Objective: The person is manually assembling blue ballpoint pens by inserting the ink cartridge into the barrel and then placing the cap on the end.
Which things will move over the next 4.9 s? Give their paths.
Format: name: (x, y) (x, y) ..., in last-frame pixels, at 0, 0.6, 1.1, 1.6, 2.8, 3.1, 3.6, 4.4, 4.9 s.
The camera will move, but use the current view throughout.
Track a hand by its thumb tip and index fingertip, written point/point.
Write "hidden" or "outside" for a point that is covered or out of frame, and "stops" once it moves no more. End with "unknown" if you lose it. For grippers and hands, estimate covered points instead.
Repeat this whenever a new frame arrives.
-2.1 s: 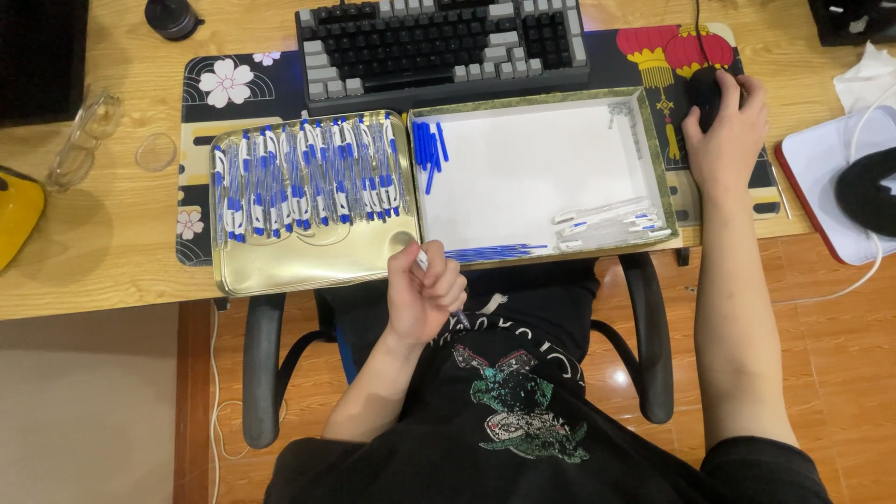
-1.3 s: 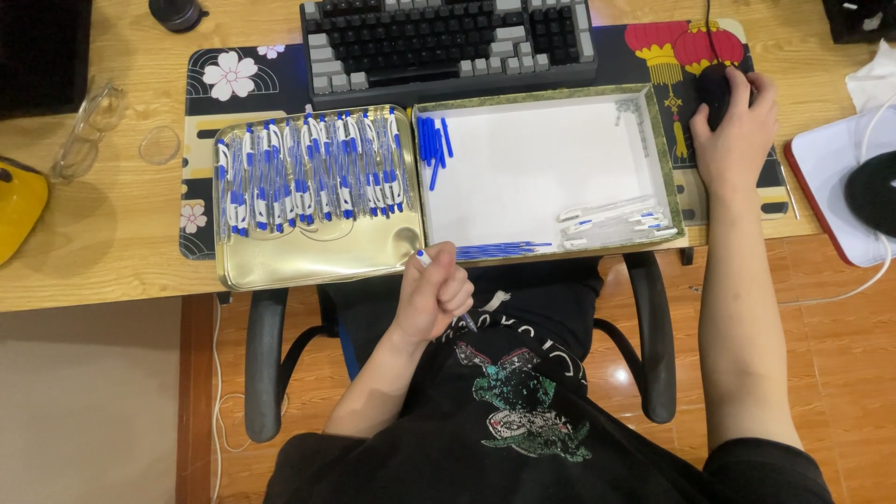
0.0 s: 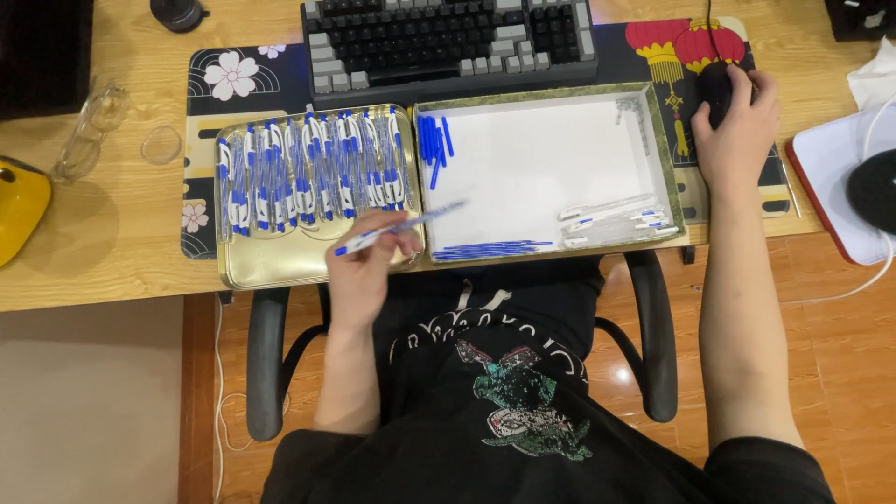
blue and white ballpoint pen: (398, 228) (266, 179) hidden hidden hidden hidden hidden hidden hidden
left hand: (393, 238)/(408, 221) (292, 201)/(289, 177) (342, 199)/(332, 174) (506, 272)/(508, 250) (499, 269)/(498, 251) (545, 358)/(541, 353) (487, 272)/(475, 276) (409, 293)/(406, 292) (415, 281)/(414, 277)
right hand: (707, 105)/(731, 71) (709, 106)/(733, 71) (708, 106)/(732, 73) (708, 106)/(732, 72) (710, 107)/(732, 74) (708, 108)/(732, 66) (709, 93)/(741, 60) (706, 86)/(728, 50) (702, 97)/(722, 63)

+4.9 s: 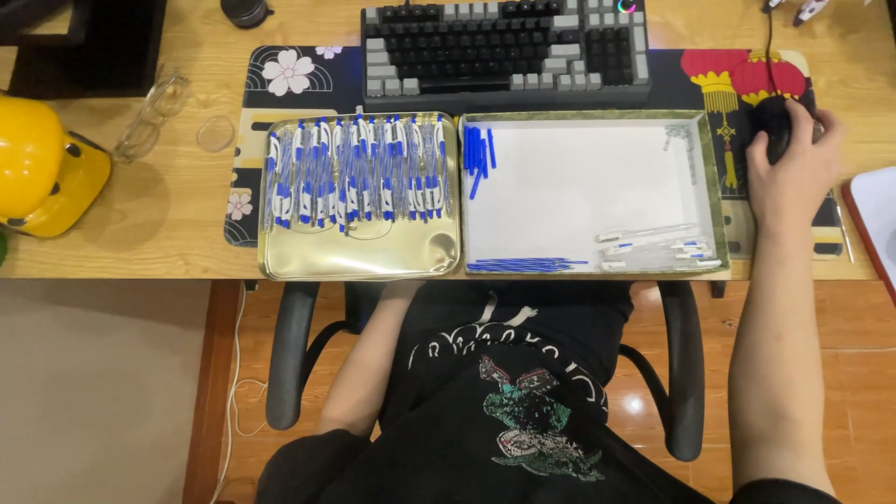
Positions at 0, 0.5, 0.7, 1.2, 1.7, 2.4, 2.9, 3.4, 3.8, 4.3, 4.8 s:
black computer mouse: (773, 127) (773, 129) (774, 129) (779, 155) stops
clear pen barrel with white clip: hidden hidden hidden (652, 240) (641, 247) (637, 250) (636, 252) (636, 249) (645, 240) (554, 305) (552, 304)
left hand: (443, 292)/(442, 288) (441, 290)/(440, 284) (438, 289)/(438, 281) (517, 298)/(513, 286) (503, 303)/(499, 287) (563, 365)/(583, 358) (560, 339)/(577, 341) (558, 338)/(576, 340) (556, 330)/(575, 329) (551, 313)/(568, 297) (550, 314)/(565, 294)
right hand: (765, 135)/(790, 103) (762, 140)/(791, 105) (763, 141)/(791, 106) (655, 232)/(652, 219) (638, 261)/(638, 246) (639, 250)/(632, 252) (637, 252)/(631, 257) (632, 261)/(626, 245) (633, 247)/(628, 239) (591, 268)/(572, 241) (634, 188)/(661, 164)

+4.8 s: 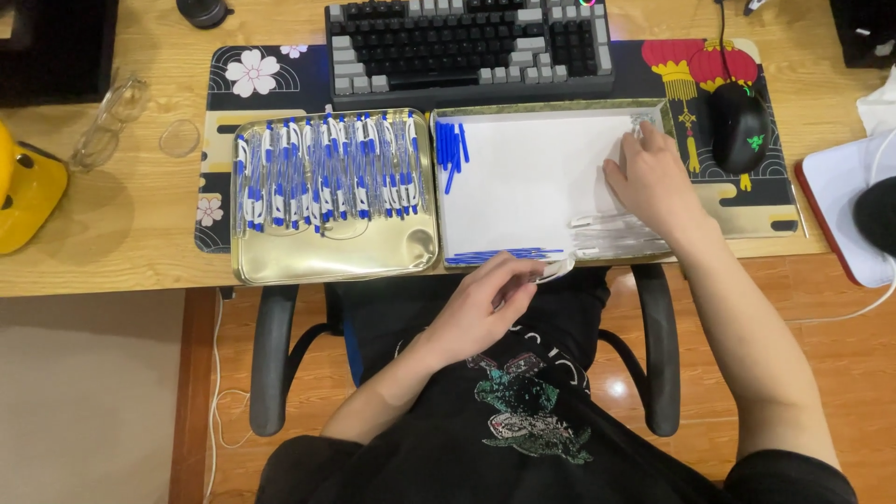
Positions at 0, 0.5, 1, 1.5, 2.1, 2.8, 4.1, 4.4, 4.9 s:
clear pen barrel with white clip: (532, 277) (510, 270) (499, 259) (494, 266) (494, 265) (485, 254) (437, 243) (439, 245) (441, 250)
thin blue ink cartridge: hidden hidden hidden hidden hidden hidden (505, 238) (543, 181) (529, 213)
left hand: (531, 288)/(545, 267) (507, 275)/(528, 256) (506, 266)/(509, 245) (510, 266)/(520, 246) (510, 266)/(522, 243) (496, 251)/(502, 233) (451, 234)/(453, 232) (468, 237)/(483, 217) (468, 238)/(473, 231)
right hand: (605, 164)/(630, 140) (598, 169)/(612, 143) (600, 178)/(598, 176) (542, 266)/(528, 260) (532, 257)/(527, 242) (516, 255)/(521, 252) (514, 243)/(508, 240) (529, 205)/(528, 190) (516, 219)/(509, 216)

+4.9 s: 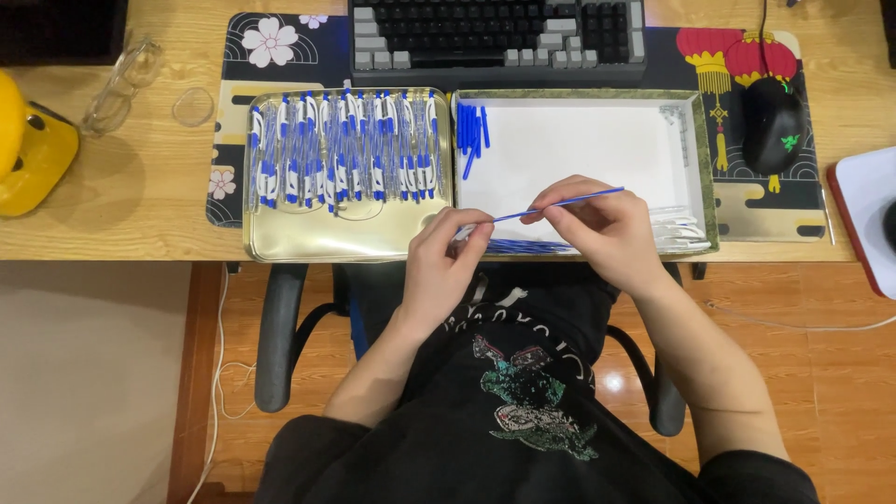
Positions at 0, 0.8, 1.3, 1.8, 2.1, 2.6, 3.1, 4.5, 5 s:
clear pen barrel with white clip: (459, 238) (462, 240) (460, 237) (465, 239) (466, 239) (464, 239) (464, 247) (478, 249) (456, 252)
thin blue ink cartridge: (554, 206) (489, 226) hidden hidden hidden hidden hidden hidden hidden
blue pen end cap: (484, 127) (484, 127) (484, 127) (489, 133) (520, 164) (521, 194) (512, 225) (496, 231) (413, 228)
left hand: (487, 228)/(493, 220) (501, 233)/(494, 213) (493, 231)/(489, 217) (495, 233)/(494, 221) (495, 234)/(494, 221) (494, 229)/(495, 212) (495, 237)/(501, 223) (487, 239)/(493, 234) (394, 207)/(442, 257)
right hand: (540, 211)/(534, 207) (512, 228)/(503, 188) (520, 162)/(496, 137) (517, 159)/(493, 138) (547, 164)/(538, 159) (518, 202)/(518, 178) (512, 228)/(519, 216) (755, 115)/(799, 83) (755, 119)/(791, 88)

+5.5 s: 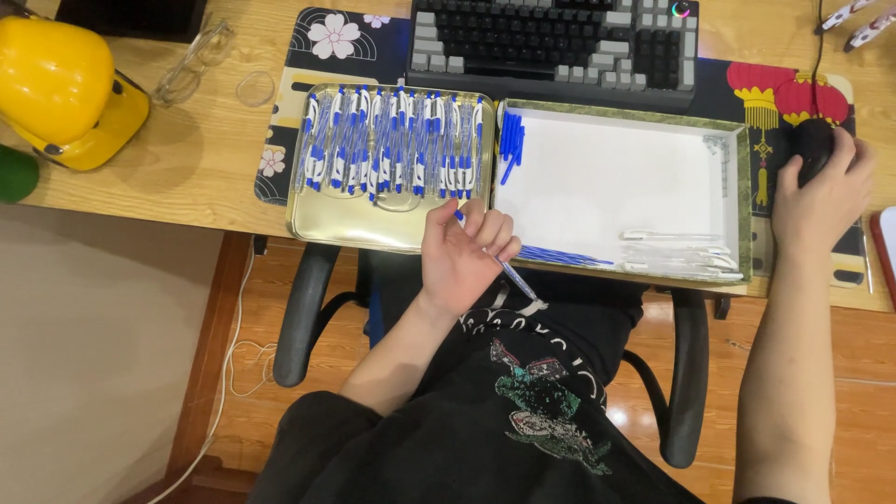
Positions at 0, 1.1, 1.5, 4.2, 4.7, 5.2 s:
clear pen barrel with white clip: (501, 262) (504, 268) (507, 265) (388, 139) (334, 145) hidden
blue pen end cap: (462, 217) (487, 213) (487, 210) (336, 123) hidden hidden
left hand: (462, 201)/(465, 242) (480, 211)/(509, 232) (486, 213)/(522, 222) (369, 137)/(373, 128) (338, 151)/(325, 154) (364, 153)/(352, 144)

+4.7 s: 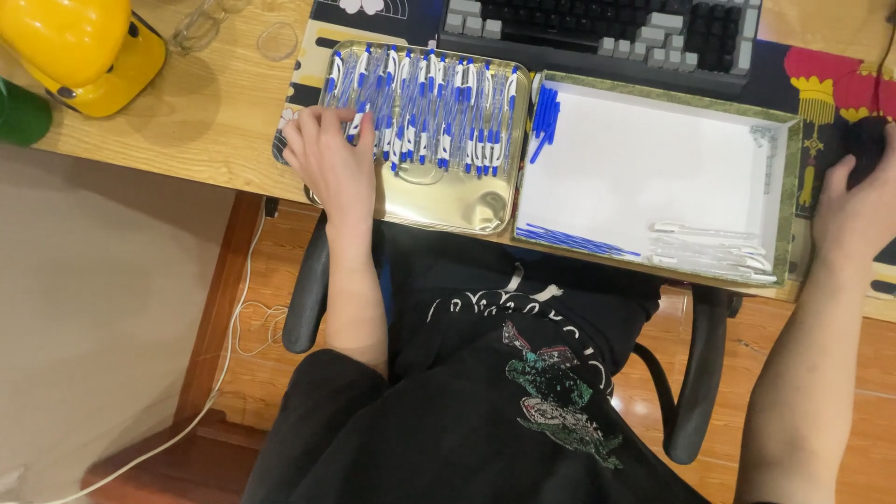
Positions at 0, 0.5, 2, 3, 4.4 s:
black computer mouse: hidden (866, 150) (889, 172) stops
clear pen barrel with white clip: hidden (699, 233) (694, 245) (583, 250) (590, 261)
left hand: (365, 114)/(351, 117) (394, 118)/(382, 107) (578, 262)/(552, 251) (601, 259)/(599, 247) (601, 279)/(601, 269)

